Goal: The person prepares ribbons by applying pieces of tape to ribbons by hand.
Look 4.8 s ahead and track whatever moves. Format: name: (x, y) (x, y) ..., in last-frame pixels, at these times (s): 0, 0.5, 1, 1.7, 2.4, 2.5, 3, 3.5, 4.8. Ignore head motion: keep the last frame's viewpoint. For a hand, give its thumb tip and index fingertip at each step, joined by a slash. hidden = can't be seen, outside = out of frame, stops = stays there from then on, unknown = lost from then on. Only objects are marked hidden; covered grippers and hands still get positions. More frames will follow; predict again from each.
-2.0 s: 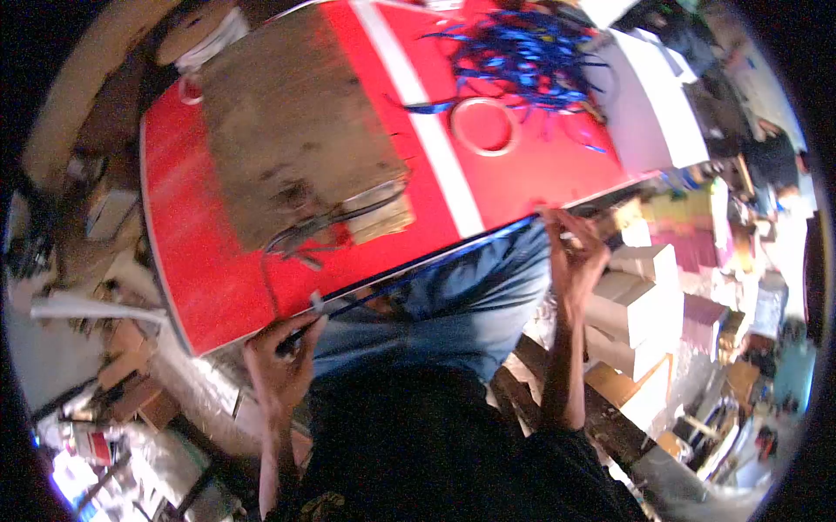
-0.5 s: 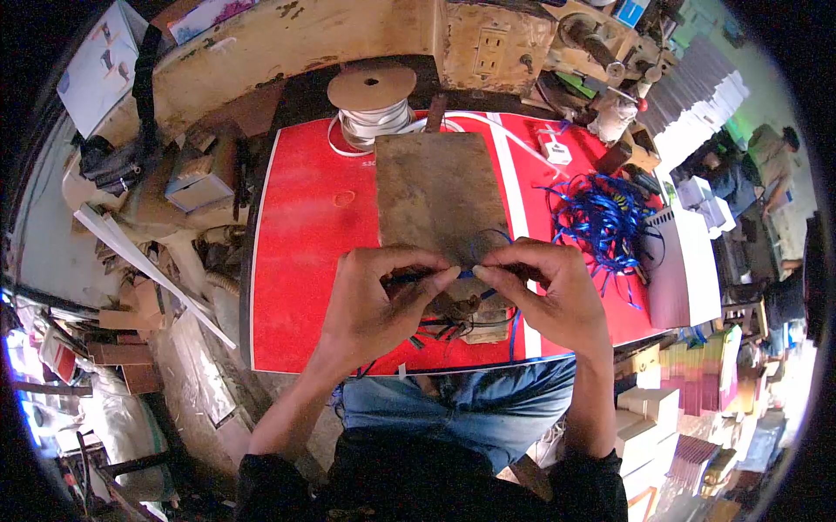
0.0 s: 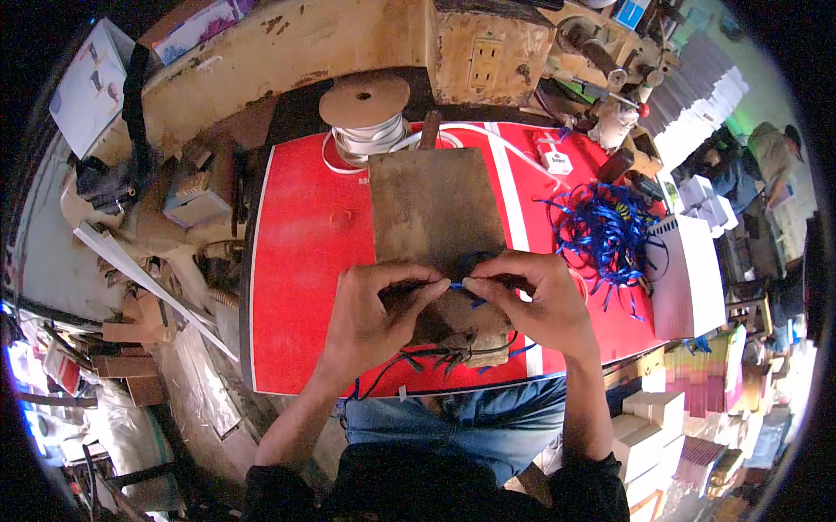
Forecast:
long blue ribbon: (456, 284) (450, 255) (324, 367) (317, 419) stops
left hand: (440, 288)/(433, 278) (429, 257)/(426, 246) (339, 256)/(334, 248) (302, 320)/(299, 319) stops
right hand: (475, 287)/(476, 280) (468, 257)/(468, 249) (591, 182)/(591, 185) (576, 8)/outside outside outside outside (536, 3)/outside outside

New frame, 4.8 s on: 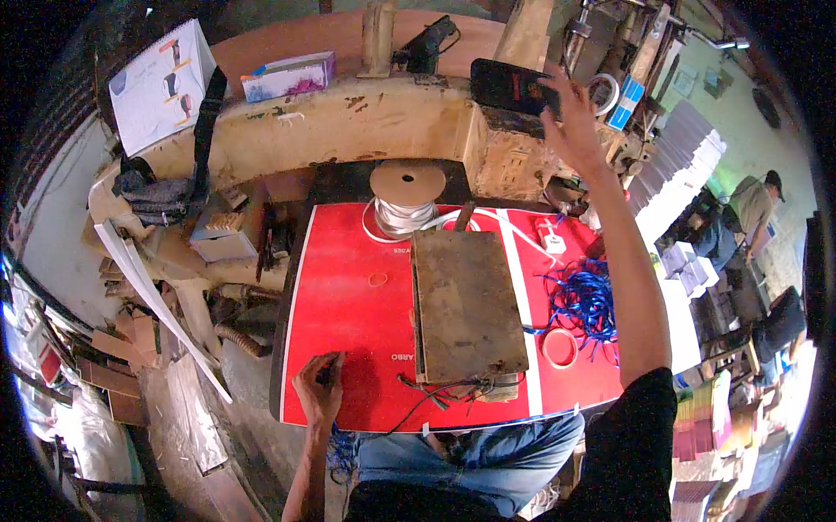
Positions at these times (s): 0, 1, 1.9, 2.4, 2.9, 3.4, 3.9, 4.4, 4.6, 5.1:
long blue ribbon: (341, 450) (437, 431) (508, 426) (487, 426) (489, 442) (503, 358) (485, 336) (448, 346) (456, 404) (499, 443)
left hand: (338, 360)/(336, 356) (426, 433)/(419, 428) (428, 441)/(426, 434) (413, 433)/(411, 428) (462, 447)/(473, 435) (486, 363)/(484, 353) (472, 336)/(467, 331) (455, 348)/(451, 343) (473, 399)/(468, 391) (484, 448)/(481, 443)
right hand: (547, 109)/(553, 65) (500, 416)/(505, 403) (580, 407)/(581, 407) (578, 405)/(581, 404) (510, 445)/(516, 422) (517, 358)/(515, 349) (498, 335)/(495, 332) (574, 290)/(574, 288) (594, 298)/(599, 286) (513, 442)/(512, 434)

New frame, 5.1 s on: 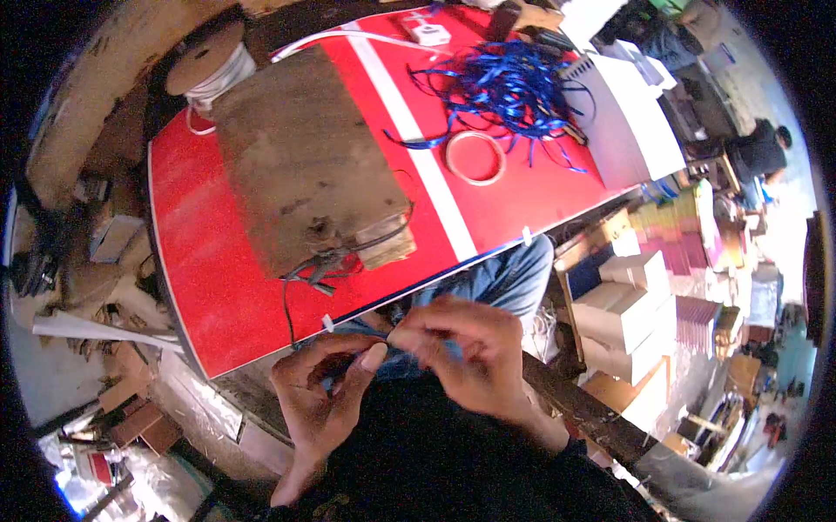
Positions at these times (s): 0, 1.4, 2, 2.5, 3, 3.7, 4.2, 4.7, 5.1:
long blue ribbon: (388, 342) (393, 338) (304, 202) (295, 172) (282, 158) (286, 353) (411, 306) (414, 290) (400, 292)
left hand: (373, 352)/(368, 345) (351, 358)/(353, 344) (285, 220)/(281, 212) (277, 184)/(274, 179) (258, 182)/(261, 158) (308, 343)/(300, 331) (338, 352)/(333, 347) (313, 341)/(309, 337) (321, 347)/(318, 337)
right hand: (407, 339)/(398, 326) (424, 336)/(417, 301) (330, 194)/(326, 182) (315, 164)/(316, 159) (308, 146)/(307, 141) (408, 168)/(402, 142) (491, 266)/(493, 262) (528, 236)/(537, 231) (531, 234)/(542, 218)

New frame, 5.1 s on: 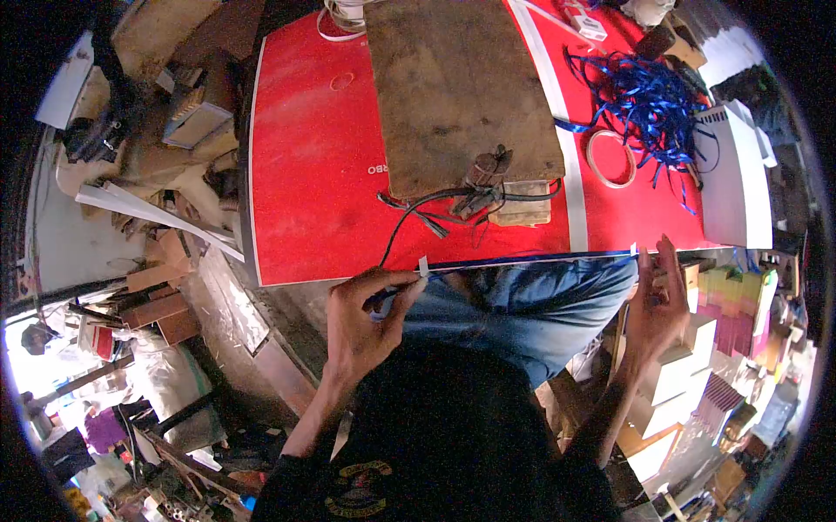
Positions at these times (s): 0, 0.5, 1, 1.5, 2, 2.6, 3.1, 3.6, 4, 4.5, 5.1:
long blue ribbon: (516, 261) (513, 261) (482, 126) (468, 89) (469, 96) (414, 137) (481, 256) (513, 292) (527, 266) (510, 264) (497, 296)
left hand: (413, 289)/(413, 278) (485, 282)/(490, 256) (452, 135)/(451, 121) (439, 95)/(438, 85) (430, 104)/(439, 88) (430, 140)/(427, 127) (456, 252)/(465, 245) (474, 306)/(470, 293) (403, 285)/(402, 275) (402, 284)/(394, 279) (457, 307)/(471, 286)
right hand: (646, 252)/(660, 241) (530, 271)/(537, 249) (516, 131)/(507, 123) (497, 92)/(487, 86) (503, 100)/(488, 90) (625, 61)/(615, 49) (549, 250)/(543, 217) (574, 280)/(573, 271) (637, 255)/(642, 251) (639, 252)/(644, 247) (510, 313)/(518, 288)

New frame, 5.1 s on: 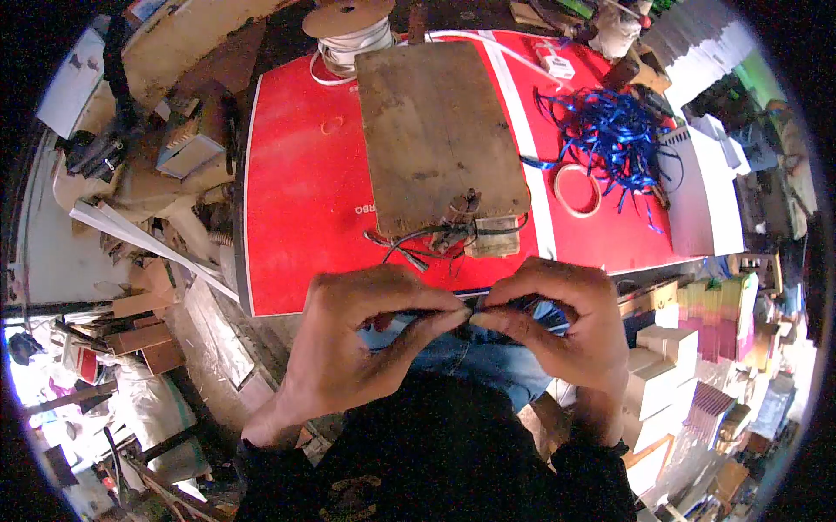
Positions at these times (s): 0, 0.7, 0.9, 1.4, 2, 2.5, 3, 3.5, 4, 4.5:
long blue ribbon: (472, 313) (450, 157) (448, 142) (447, 161) (396, 200) (490, 320) (523, 292) (493, 293) (469, 314) (461, 162)
left hand: (438, 323)/(449, 305) (427, 162)/(422, 158) (428, 144)/(425, 144) (423, 165)/(418, 161) (376, 214)/(375, 192) (468, 330)/(475, 312) (404, 317)/(401, 308) (388, 311)/(386, 304) (441, 326)/(448, 307) (439, 164)/(434, 161)
right hand: (483, 327)/(489, 305) (468, 153)/(470, 154) (464, 136)/(469, 138) (468, 155)/(469, 154) (640, 58)/(647, 46) (503, 332)/(514, 307) (612, 278)/(614, 277) (601, 275)/(611, 268) (474, 335)/(467, 304) (483, 162)/(483, 158)

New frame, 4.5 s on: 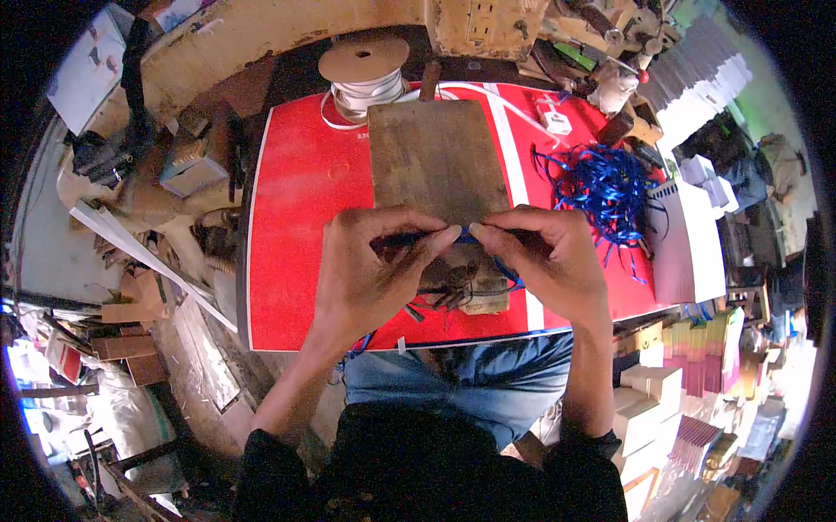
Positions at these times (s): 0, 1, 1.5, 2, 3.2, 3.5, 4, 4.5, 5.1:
long blue ribbon: (465, 234) (445, 192) (434, 260) (471, 372) (460, 380) (468, 356) (457, 232) (448, 202) (418, 228)
left hand: (446, 236)/(441, 231) (431, 191)/(426, 187) (422, 258)/(420, 249) (458, 374)/(455, 359) (420, 385)/(425, 374) (440, 366)/(448, 355) (440, 240)/(432, 233) (434, 204)/(426, 199) (411, 232)/(408, 225)
right hand: (485, 236)/(484, 229) (463, 193)/(465, 191) (596, 115)/(603, 97) (495, 378)/(500, 367) (497, 376)/(504, 350) (480, 371)/(481, 354) (478, 233)/(476, 226) (467, 202)/(466, 198) (524, 213)/(522, 208)

